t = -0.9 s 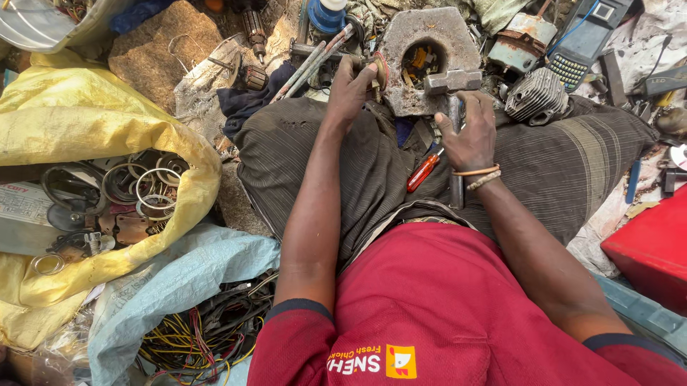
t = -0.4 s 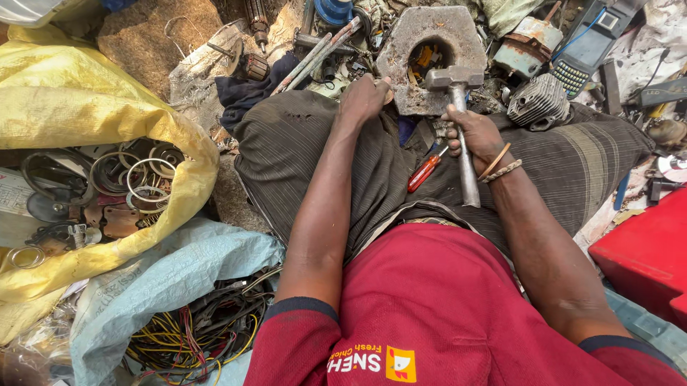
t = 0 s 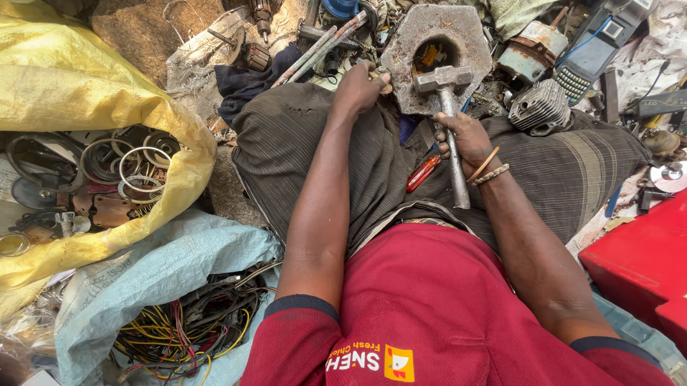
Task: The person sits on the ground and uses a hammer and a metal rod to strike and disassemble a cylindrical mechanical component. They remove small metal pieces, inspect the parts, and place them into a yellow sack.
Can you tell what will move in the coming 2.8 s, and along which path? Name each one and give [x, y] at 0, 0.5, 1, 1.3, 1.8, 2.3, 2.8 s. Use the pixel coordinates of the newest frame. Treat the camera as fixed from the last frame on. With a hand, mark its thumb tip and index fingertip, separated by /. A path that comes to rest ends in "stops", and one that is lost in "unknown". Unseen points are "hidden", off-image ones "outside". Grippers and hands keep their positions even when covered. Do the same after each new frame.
steel hammer with metal handle: [448, 106] [436, 80] [431, 73] [425, 76] [436, 80] [431, 96] [448, 73]
left hand: [392, 76]/[375, 71] [392, 77]/[388, 87] [368, 44]/[365, 52] [368, 39]/[368, 45] [371, 45]/[369, 50] [370, 44]/[362, 45] [368, 45]/[357, 49]
right hand: [440, 115]/[436, 118] [425, 110]/[446, 78] [424, 109]/[445, 81] [426, 109]/[444, 85] [428, 110]/[447, 82] [428, 123]/[445, 93] [440, 105]/[461, 79]

